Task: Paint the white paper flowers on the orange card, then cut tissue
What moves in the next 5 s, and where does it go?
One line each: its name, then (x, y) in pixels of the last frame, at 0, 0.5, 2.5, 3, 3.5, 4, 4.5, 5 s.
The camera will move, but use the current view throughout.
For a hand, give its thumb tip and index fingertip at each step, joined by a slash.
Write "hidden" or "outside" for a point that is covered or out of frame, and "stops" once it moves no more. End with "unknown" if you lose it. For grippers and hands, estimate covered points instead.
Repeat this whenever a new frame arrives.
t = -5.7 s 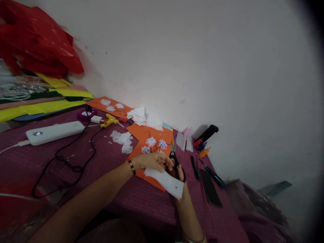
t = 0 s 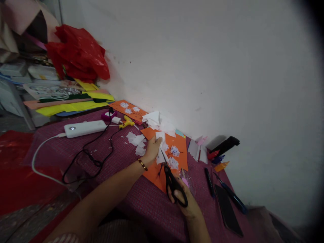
black-handled scissors: (170, 177) (171, 178) (173, 176) (173, 178) (175, 176) stops
white tissue strip: (161, 148) (162, 148) hidden hidden (161, 150) (162, 151) (163, 154) (165, 157)
right hand: (175, 192)/(168, 176) (171, 195)/(168, 176) (177, 194)/(170, 180) (183, 192)/(170, 180) (184, 189)/(173, 184) (185, 188)/(173, 179) (183, 186)/(173, 179) (180, 186)/(173, 176)

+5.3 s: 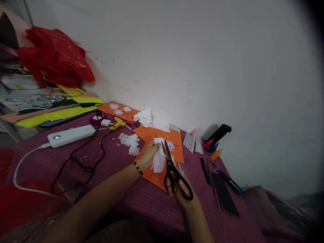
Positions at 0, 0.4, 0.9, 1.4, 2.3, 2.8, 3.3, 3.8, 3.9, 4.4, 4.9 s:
black-handled scissors: (172, 169) (168, 171) (165, 174) (164, 174) (165, 172) (171, 169) (173, 168) (177, 168) (178, 168) (176, 167) (178, 166)
white tissue strip: (159, 155) (148, 142) (145, 140) (142, 137) (150, 143) (160, 148) (161, 147) (166, 151) (167, 151) (166, 150) (170, 158)
left hand: (164, 143)/(162, 146) (148, 133)/(151, 131) (143, 129)/(146, 128) (139, 127)/(144, 124) (150, 131)/(152, 130) (161, 138)/(161, 139) (164, 145)/(163, 139) (168, 150)/(168, 144) (169, 151)/(169, 145) (168, 151)/(168, 145) (172, 160)/(173, 152)
right hand: (179, 181)/(170, 172) (175, 182)/(167, 173) (173, 184)/(165, 173) (174, 186)/(164, 175) (175, 183)/(164, 176) (178, 178)/(167, 173) (180, 176)/(169, 171) (182, 174)/(173, 173) (182, 174)/(174, 173) (181, 174)/(171, 173) (185, 173)/(175, 166)

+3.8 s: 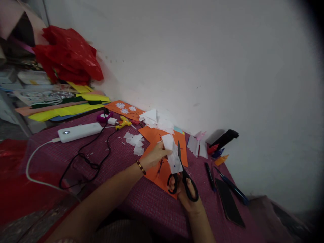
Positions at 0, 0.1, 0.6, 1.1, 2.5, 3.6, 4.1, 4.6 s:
white tissue strip: (172, 153) (173, 153) (172, 152) (175, 161) (173, 155) (173, 159) stops
left hand: (174, 153)/(174, 147) (175, 153)/(175, 147) (174, 153)/(174, 147) (178, 163)/(178, 155) (176, 160)/(175, 159) stops
right hand: (188, 179)/(179, 177) (188, 178)/(179, 177) (187, 178)/(177, 176) (191, 177)/(181, 170) (186, 175)/(179, 173) (180, 176)/(175, 175) (179, 176)/(175, 173) unknown

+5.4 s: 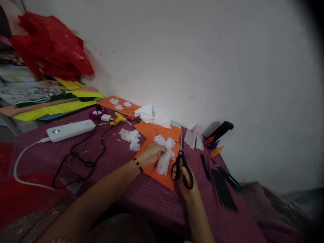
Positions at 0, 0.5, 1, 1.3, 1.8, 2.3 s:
black-handled scissors: (182, 161) (180, 159) (185, 157) (183, 148) (182, 149) (181, 152)
white tissue strip: (164, 158) (168, 154) (164, 140) (151, 145) (149, 143) (153, 145)
left hand: (168, 151)/(166, 151) (170, 153)/(171, 148) (164, 140)/(166, 135) (158, 143)/(156, 142) (153, 142)/(152, 141) (155, 144)/(156, 144)
right hand: (182, 167)/(178, 161) (181, 166)/(177, 161) (184, 165)/(181, 162) (183, 153)/(179, 152) (184, 156)/(177, 154) (185, 159)/(177, 156)

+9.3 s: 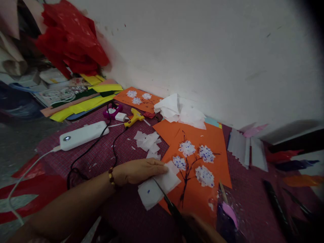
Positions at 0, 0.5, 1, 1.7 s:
black-handled scissors: hidden hidden (189, 214) (254, 208)
white tissue strip: (165, 180) (164, 181) (169, 174) (170, 172)
small tissue piece with blue dot: (149, 193) (150, 193) (146, 203) (146, 203)
left hand: (170, 169)/(165, 182) (169, 171)/(167, 181) (170, 165)/(168, 177) (170, 172)/(169, 165)

